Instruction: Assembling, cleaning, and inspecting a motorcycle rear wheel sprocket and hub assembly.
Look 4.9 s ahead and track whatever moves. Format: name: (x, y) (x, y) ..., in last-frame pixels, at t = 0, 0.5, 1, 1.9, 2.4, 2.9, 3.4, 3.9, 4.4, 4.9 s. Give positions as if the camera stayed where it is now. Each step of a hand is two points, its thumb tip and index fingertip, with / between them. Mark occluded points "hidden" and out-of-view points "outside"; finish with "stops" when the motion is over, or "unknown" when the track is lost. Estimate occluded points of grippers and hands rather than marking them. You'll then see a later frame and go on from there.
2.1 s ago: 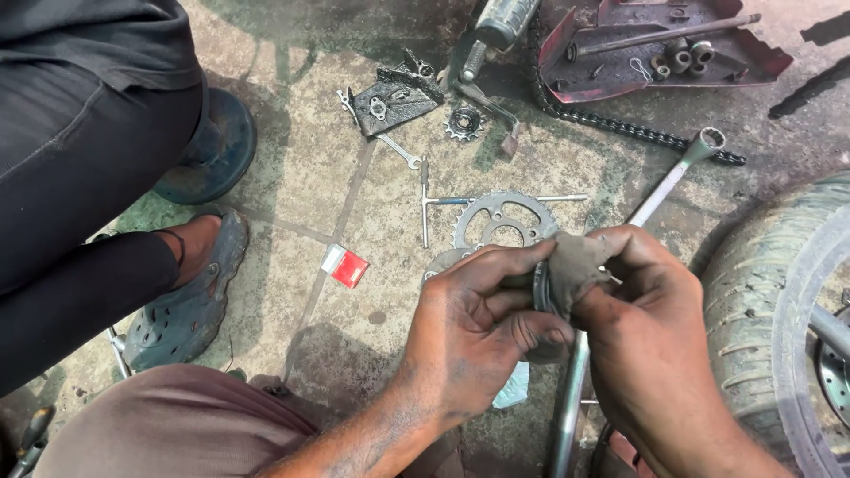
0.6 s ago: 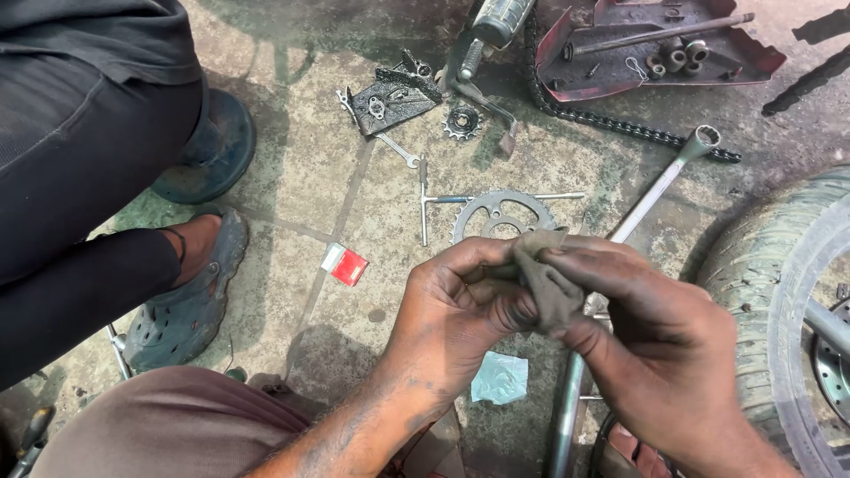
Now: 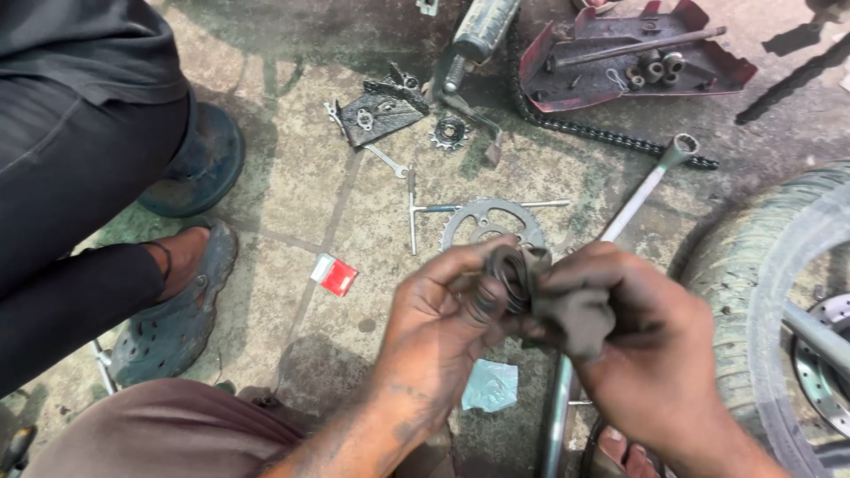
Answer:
black rubber seal ring: (507, 279) (506, 274) (516, 287) (515, 280) (483, 266) (497, 286) (499, 280) (532, 306) (581, 291) (624, 278)
dirty grey rag: (571, 313) (539, 311) (622, 270) (583, 277) (547, 333) (529, 289) (488, 363) (504, 384) (526, 372) (595, 325)
left hand: (492, 283)/(517, 253) (487, 281)/(525, 266) (480, 276)/(525, 257) (506, 284)/(515, 246) (456, 267)/(493, 242) (488, 284)/(508, 249) (474, 277)/(502, 255) (510, 292)/(532, 280) (454, 262)/(520, 266) (489, 293)/(519, 303)
right hand: (547, 319)/(556, 282) (531, 333)/(551, 256) (594, 292)/(633, 216) (564, 327)/(596, 243) (588, 348)/(554, 317) (523, 330)/(546, 247) (519, 392)/(512, 324) (548, 350)/(512, 278) (560, 320)/(549, 322) (654, 266)/(622, 251)

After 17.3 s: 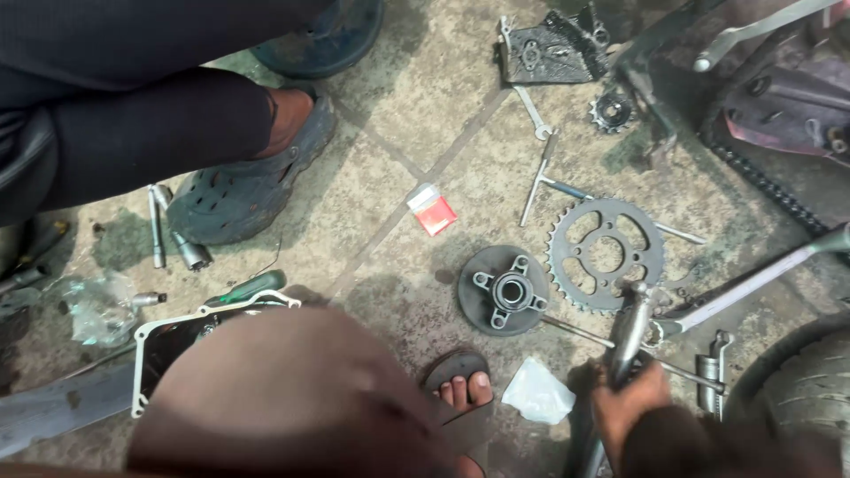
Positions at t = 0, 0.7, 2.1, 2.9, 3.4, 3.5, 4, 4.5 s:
steel ball-peen hammer: (624, 352) (548, 363) (538, 371) (529, 358) (558, 357) (554, 366) (523, 373) (549, 354)
four-lug sprocket carrier hub: (510, 291) (503, 305) (507, 306) (508, 323) (511, 315) stops
right hand: (605, 370)/(648, 363) (529, 387)/(523, 381) (534, 394)/(529, 408) (519, 378)/(515, 395) (547, 380)/(540, 399) (547, 389)/(541, 406) (514, 395)/(513, 409) (538, 380)/(535, 396)

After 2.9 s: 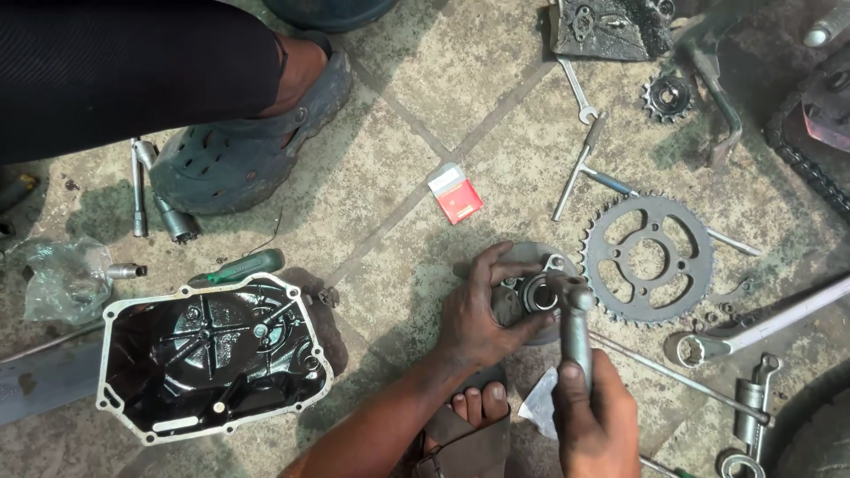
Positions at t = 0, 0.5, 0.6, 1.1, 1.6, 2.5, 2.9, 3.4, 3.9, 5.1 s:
steel ball-peen hammer: (575, 339) (604, 339) (597, 348) (562, 351) (594, 336) (583, 337) (538, 341) (527, 366) (597, 355) (596, 370)
four-lug sprocket carrier hub: (539, 295) (543, 287) (550, 285) (548, 290) (550, 287) (541, 287) (537, 296) (539, 298) (543, 297) (528, 330)
left hand: (546, 315)/(507, 238) (548, 311)/(510, 238) (542, 303)/(510, 238) (522, 277)/(512, 242) (526, 280)/(517, 247) (518, 279)/(509, 249) (521, 283)/(516, 253) (517, 285)/(514, 258) (512, 296)/(502, 259) (474, 348)/(514, 300)
right hand: (566, 359)/(557, 375) (593, 363)/(581, 381) (592, 372)/(581, 388) (556, 374)/(551, 388) (585, 362)/(577, 378) (571, 363)/(572, 382) (549, 371)/(563, 366) (539, 396)/(570, 381) (599, 394)/(626, 383) (507, 407)/(522, 351)

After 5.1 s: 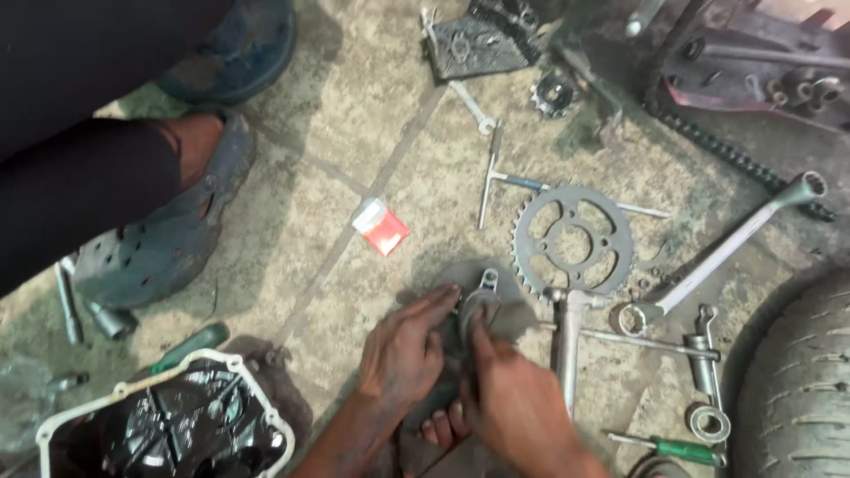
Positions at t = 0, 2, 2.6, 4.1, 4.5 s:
dirty grey rag: (475, 325) (556, 302) (697, 359) outside outside
four-lug sprocket carrier hub: (478, 308) (511, 268) outside stops
flanged metal sleeve: hidden hidden (742, 354) outside outside
left hand: (430, 335)/(457, 283) (547, 315)/(530, 276) (804, 240)/(708, 273) outside unknown

